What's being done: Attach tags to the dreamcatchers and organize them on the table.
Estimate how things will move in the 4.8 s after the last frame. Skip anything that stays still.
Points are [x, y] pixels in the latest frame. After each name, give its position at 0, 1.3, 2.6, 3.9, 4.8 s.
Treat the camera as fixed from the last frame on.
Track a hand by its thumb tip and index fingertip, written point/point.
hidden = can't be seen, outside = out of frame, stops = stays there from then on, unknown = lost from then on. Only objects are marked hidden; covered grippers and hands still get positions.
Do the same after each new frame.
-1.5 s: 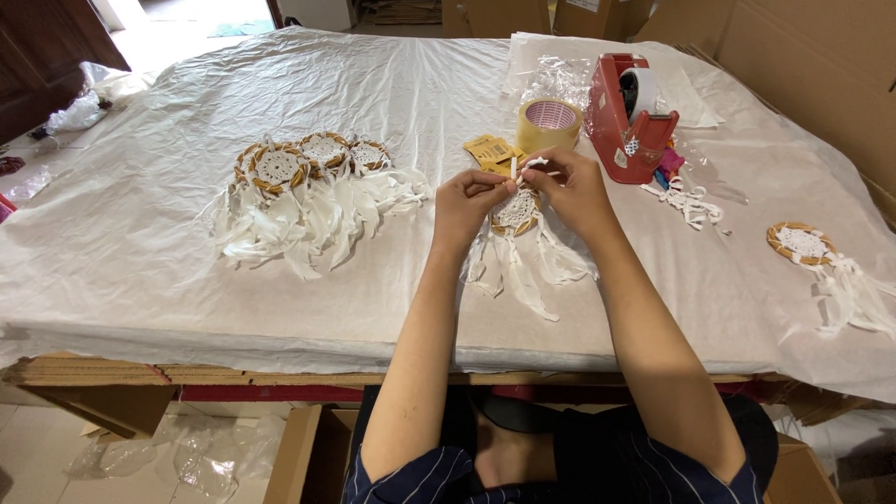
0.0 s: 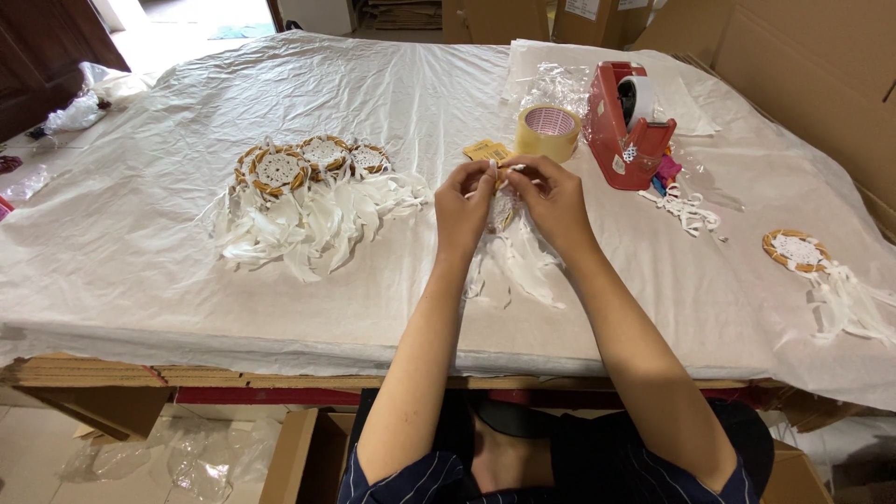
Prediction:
left hand: [492, 170]/[490, 163] [498, 175]/[492, 161] [493, 178]/[488, 167] [491, 172]/[486, 159] [498, 182]/[512, 166]
right hand: [505, 173]/[504, 161] [500, 178]/[508, 166] [504, 200]/[503, 184] [498, 187]/[501, 175] [495, 191]/[504, 169]

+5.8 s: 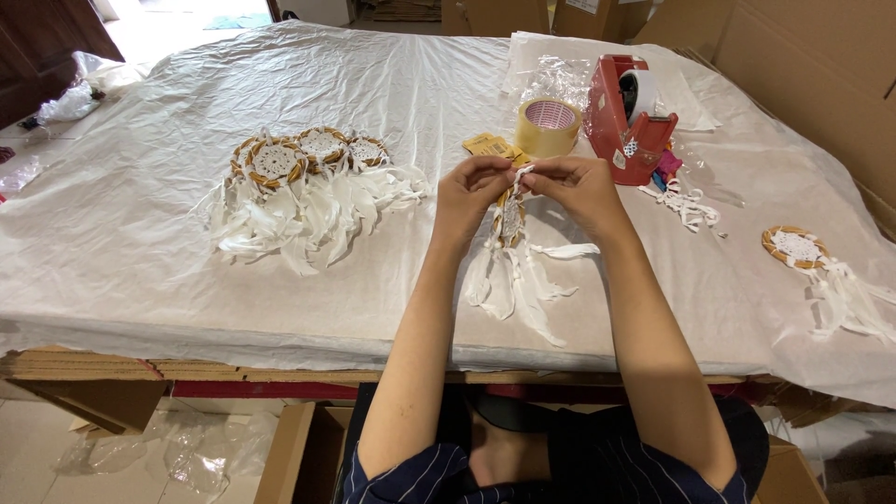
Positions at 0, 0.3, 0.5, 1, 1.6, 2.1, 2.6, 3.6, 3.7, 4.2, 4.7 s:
left hand: [517, 176]/[508, 161] [524, 184]/[519, 172] [528, 186]/[523, 173] [521, 182]/[512, 173] [527, 188]/[518, 180] [523, 186]/[518, 176] [510, 178]/[508, 168] [508, 164]/[501, 156] [508, 163]/[500, 156] [507, 163]/[500, 156] [509, 175]/[495, 147]
right hand: [525, 180]/[528, 165] [525, 181]/[528, 161] [523, 179]/[528, 164] [521, 176]/[525, 166] [523, 180]/[526, 169] [531, 176]/[527, 171] [521, 182]/[529, 170] [505, 205]/[513, 157] [504, 206]/[513, 155] [500, 211]/[506, 172] [503, 203]/[505, 175]

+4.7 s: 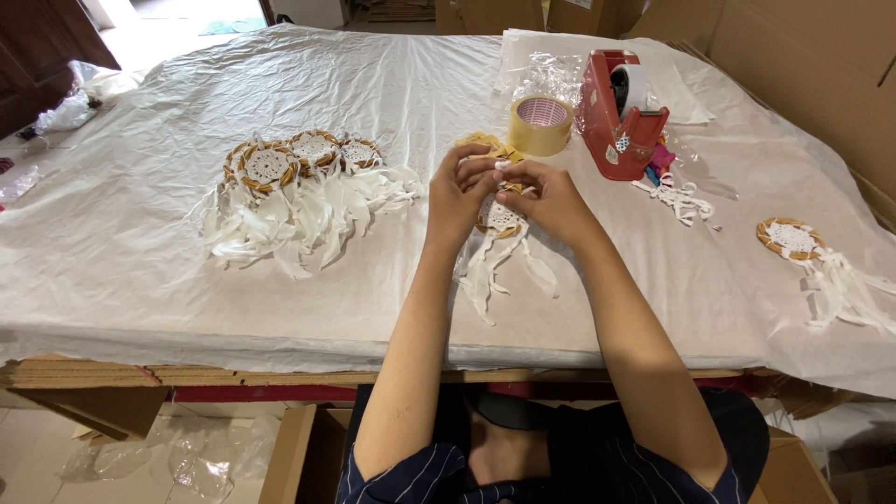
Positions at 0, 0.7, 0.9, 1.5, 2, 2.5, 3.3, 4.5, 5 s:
white feathered dreamcatcher with yellow tag: [503, 220] [499, 226] [496, 225] [512, 195] [506, 213] [507, 209] [496, 205] stops
left hand: [500, 174]/[486, 147] [501, 169]/[486, 155] [497, 164]/[481, 153] [513, 181]/[500, 162] [508, 168]/[499, 164] [492, 162]/[488, 160] [489, 155]/[488, 147] [496, 158]/[497, 153] [493, 160]/[492, 156]
right hand: [495, 202]/[497, 174] [492, 208]/[497, 178] [489, 208]/[495, 173] [512, 176]/[526, 165] [497, 182]/[502, 168] [495, 191]/[506, 166] [510, 165]/[504, 163] [494, 186]/[500, 174] [500, 180]/[505, 172]

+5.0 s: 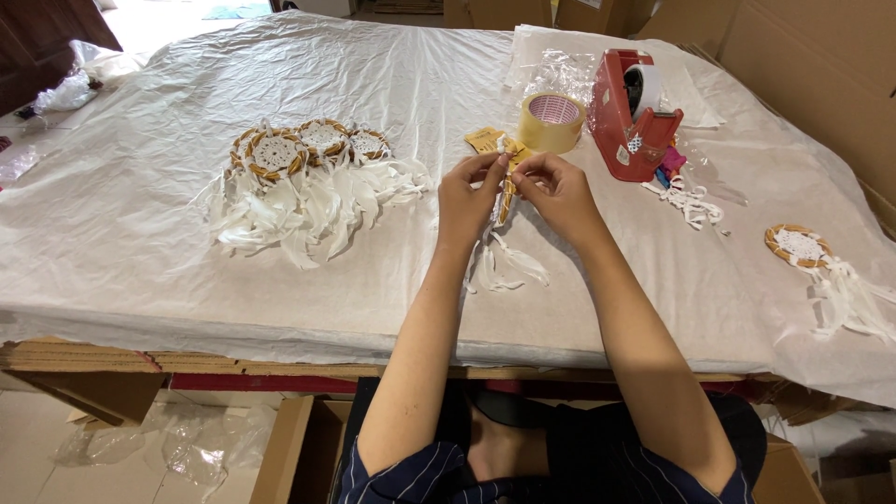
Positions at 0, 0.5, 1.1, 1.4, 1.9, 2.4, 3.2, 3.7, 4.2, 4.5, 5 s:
left hand: [505, 155]/[504, 152] [498, 152]/[499, 149] [511, 175]/[506, 149] [510, 183]/[501, 149] [515, 186]/[504, 156] [514, 179]/[512, 171] [517, 185]/[505, 182] [507, 173]/[504, 164] [503, 176]/[497, 173] [502, 179]/[498, 180] [505, 168]/[497, 164]
right hand: [511, 176]/[517, 168] [506, 177]/[511, 162] [521, 169]/[526, 161] [517, 174]/[524, 164] [516, 178]/[525, 166] [517, 175]/[522, 167] [514, 183]/[515, 169] [519, 180]/[518, 164] [506, 194]/[507, 170] [506, 195]/[506, 172] [514, 187]/[514, 163]

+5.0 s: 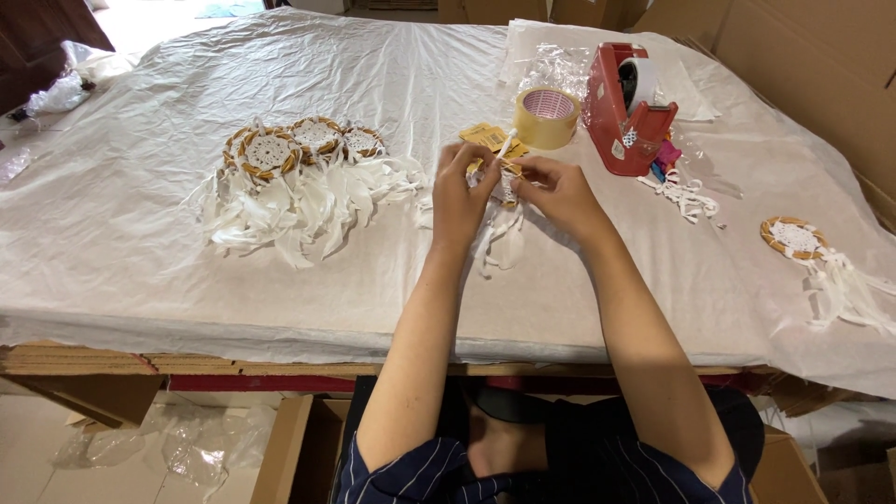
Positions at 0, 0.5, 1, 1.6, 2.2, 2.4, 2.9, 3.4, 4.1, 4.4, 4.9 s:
white feathered dreamcatcher with yellow tag: [505, 192] [520, 207] [526, 213] [523, 221] [535, 191] [528, 189] [518, 191] [513, 187] [509, 173] stops
left hand: [499, 164]/[491, 160] [519, 167]/[514, 163] [530, 179]/[528, 171] [534, 185]/[523, 174] [534, 185]/[521, 162] [522, 181]/[508, 160] [514, 172]/[507, 160] [505, 167]/[498, 154] [488, 152]/[485, 145] stops
right hand: [508, 184]/[508, 160] [519, 157]/[525, 154] [515, 164]/[524, 164] [522, 158]/[529, 158] [544, 138]/[548, 140] [561, 131]/[545, 133] [518, 165]/[524, 158] [513, 181]/[524, 150] [528, 163]/[524, 142] [523, 170]/[535, 146] [544, 150]/[541, 146]

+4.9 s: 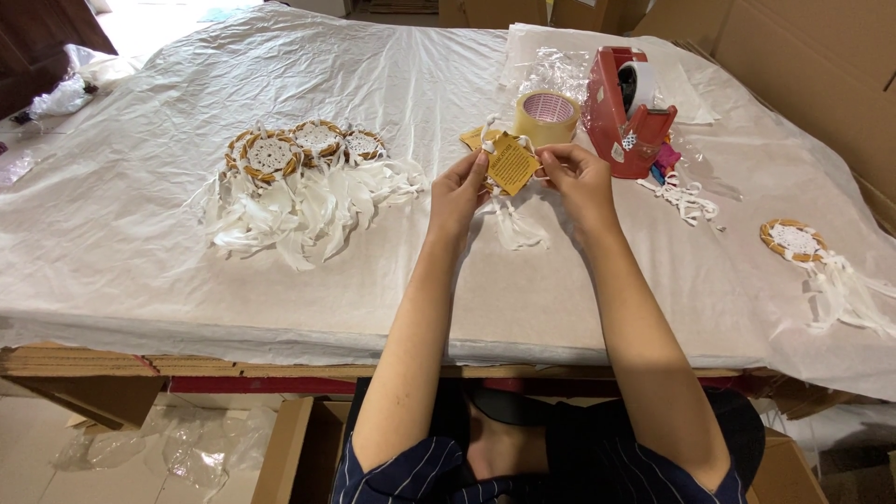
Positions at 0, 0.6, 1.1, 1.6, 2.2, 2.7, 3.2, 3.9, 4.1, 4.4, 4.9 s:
left hand: [486, 155]/[486, 147] [507, 157]/[500, 159] [493, 150]/[497, 153] [497, 155]/[499, 158] [506, 146]/[510, 156] [501, 151]/[500, 157] [517, 168]/[500, 156] [505, 157]/[501, 154] [489, 150]/[486, 149] [502, 154]/[497, 152] [518, 160]/[511, 155]
right hand: [542, 154]/[540, 149] [532, 154]/[542, 149] [534, 164]/[538, 148] [537, 154]/[530, 157] [530, 163]/[519, 166] [527, 172]/[531, 160] [535, 161]/[540, 150] [543, 152]/[538, 157] [528, 157]/[527, 164] [540, 149]/[549, 150] [532, 152]/[522, 162]

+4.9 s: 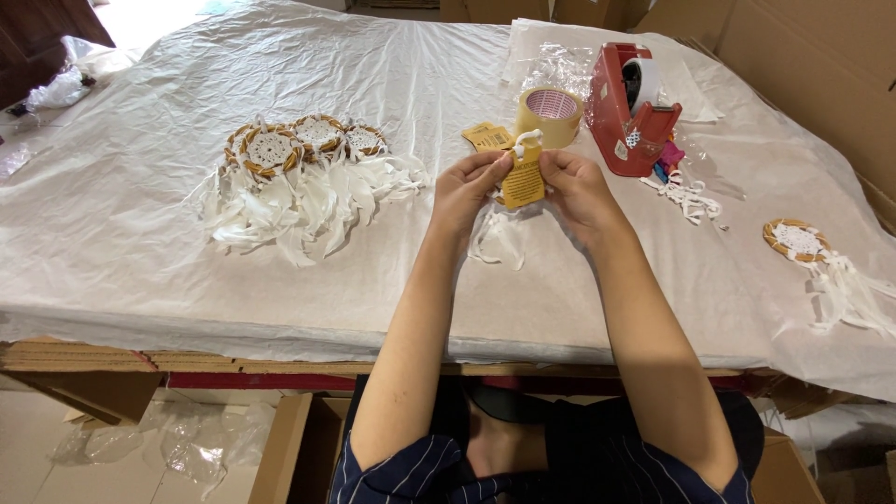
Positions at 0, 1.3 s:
white feathered dreamcatcher with yellow tag: [521, 183] [510, 166]
left hand: [522, 155]/[514, 150] [491, 142]/[493, 152]
right hand: [535, 147]/[525, 157] [525, 162]/[530, 157]

